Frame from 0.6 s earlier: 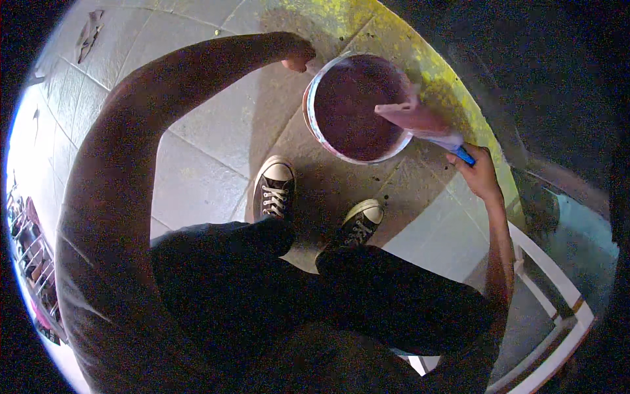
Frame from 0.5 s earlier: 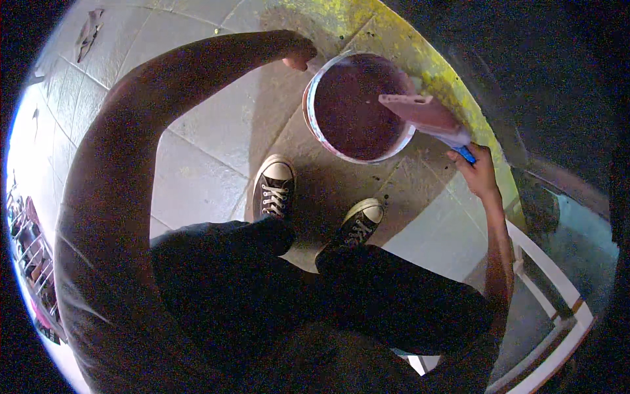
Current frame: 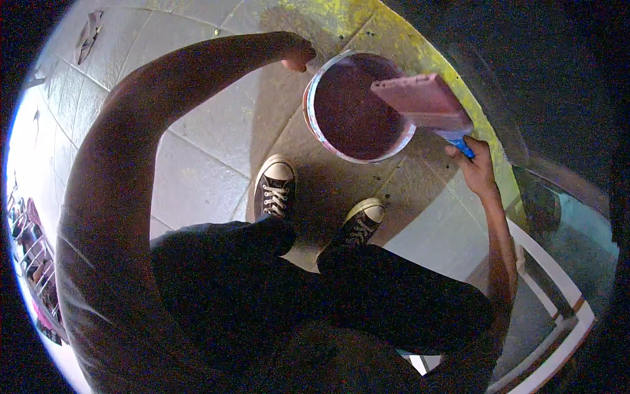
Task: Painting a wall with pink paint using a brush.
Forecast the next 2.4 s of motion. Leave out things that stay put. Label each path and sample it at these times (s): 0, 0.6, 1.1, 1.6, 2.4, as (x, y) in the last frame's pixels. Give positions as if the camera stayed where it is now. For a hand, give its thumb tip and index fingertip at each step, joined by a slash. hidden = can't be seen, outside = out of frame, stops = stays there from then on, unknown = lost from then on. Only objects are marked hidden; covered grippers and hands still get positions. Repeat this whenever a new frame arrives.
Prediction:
wide paintbrush with blue handle: (431, 110) (398, 119) (392, 122) stops
right hand: (445, 147)/(450, 147) (422, 153)/(429, 153) (415, 154)/(421, 154) (414, 152)/(420, 151) (412, 153)/(419, 156)

